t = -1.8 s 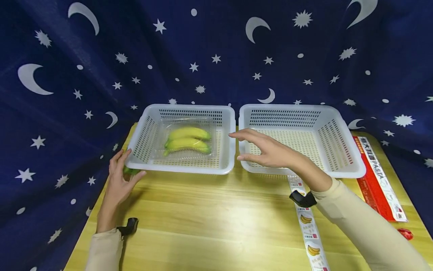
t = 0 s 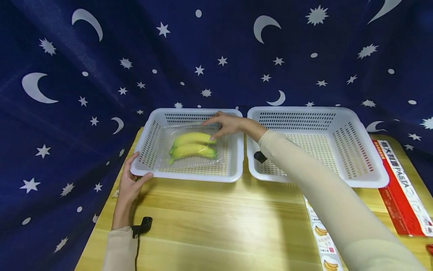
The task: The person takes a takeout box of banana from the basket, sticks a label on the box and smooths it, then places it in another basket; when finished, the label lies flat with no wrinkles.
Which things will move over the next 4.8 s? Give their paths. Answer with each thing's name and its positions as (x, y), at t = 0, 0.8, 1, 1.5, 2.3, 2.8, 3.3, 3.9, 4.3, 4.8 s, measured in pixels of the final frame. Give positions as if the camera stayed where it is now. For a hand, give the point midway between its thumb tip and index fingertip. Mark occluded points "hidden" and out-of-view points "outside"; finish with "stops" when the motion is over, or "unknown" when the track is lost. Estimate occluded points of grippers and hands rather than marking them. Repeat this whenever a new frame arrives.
clear plastic takeout box of bananas: (191, 145) (190, 146) (191, 145) (192, 142) (196, 140) (206, 149) (234, 185) (241, 232) (242, 229) (242, 223)
right hand: (210, 133) (208, 132) (208, 131) (210, 127) (223, 122) (242, 130) (274, 166) (280, 213) (278, 212) (276, 207)

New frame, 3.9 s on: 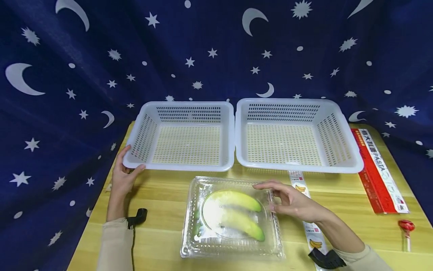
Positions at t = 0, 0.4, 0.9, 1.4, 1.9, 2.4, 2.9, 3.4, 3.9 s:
clear plastic takeout box of bananas: (232, 218) (234, 215) (233, 210) (233, 209) (233, 209) (238, 211) stops
left hand: (138, 157) (138, 157) (138, 157) (138, 156) (139, 157) (137, 155) (179, 159) (213, 176) (215, 182)
right hand: (269, 199) (267, 198) (265, 194) (264, 193) (264, 192) (285, 191) (306, 194) (304, 199) (303, 199)

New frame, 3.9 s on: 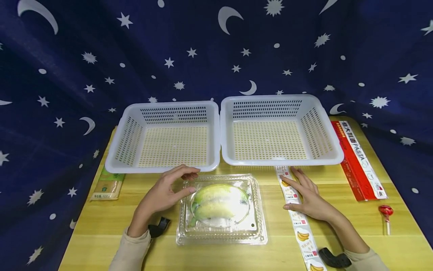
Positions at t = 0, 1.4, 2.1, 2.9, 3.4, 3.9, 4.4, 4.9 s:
white strip of banana labels: (299, 218) (262, 165) (252, 169) (249, 168) stops
left hand: (200, 182) (210, 185) (219, 197) (241, 196) (242, 195) (245, 193) stops
right hand: (289, 194) (260, 154) (252, 150) (244, 156) stops

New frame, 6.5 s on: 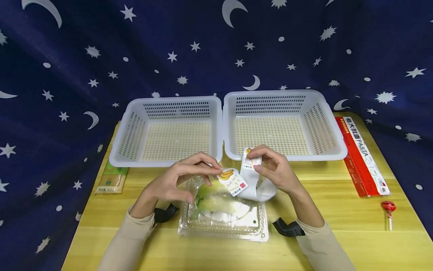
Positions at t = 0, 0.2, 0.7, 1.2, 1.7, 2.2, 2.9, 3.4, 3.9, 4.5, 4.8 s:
white strip of banana labels: (256, 183) (268, 189) (290, 202) (291, 201) (294, 201) (295, 199) (305, 195) stops
banana sticker label: (233, 181) (222, 186) (223, 210) (224, 208) (224, 207) (223, 207) stops
left hand: (213, 186) (200, 190) (209, 205) (214, 204) (216, 202) (215, 202) (218, 198) (219, 199) (213, 199) (172, 197) (172, 192)
right hand: (257, 163) (270, 169) (295, 198) (297, 199) (296, 200) (299, 197) (248, 228) (236, 231) (237, 231) (294, 179) (321, 159)

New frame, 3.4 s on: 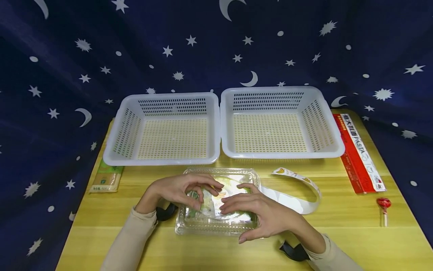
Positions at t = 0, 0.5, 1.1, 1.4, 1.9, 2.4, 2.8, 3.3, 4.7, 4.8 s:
left hand: (217, 199) (211, 198) (169, 197) (168, 191) (187, 186) (198, 187) (199, 187) (199, 188) (185, 183) (188, 175)
right hand: (234, 230) (235, 231) (292, 177) (320, 157) (342, 137) (336, 137) stops

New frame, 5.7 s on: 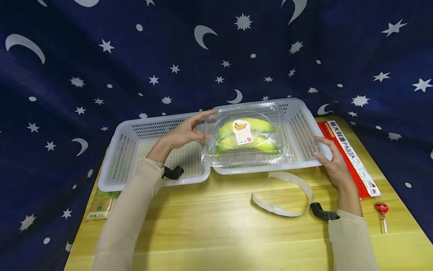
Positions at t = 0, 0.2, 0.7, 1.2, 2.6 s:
clear plastic takeout box of bananas: (246, 135) (251, 131) (263, 134) stops
banana sticker label: (243, 132) (248, 127) (265, 132) stops
left hand: (218, 125) (225, 120) (245, 123) (247, 127) (246, 131)

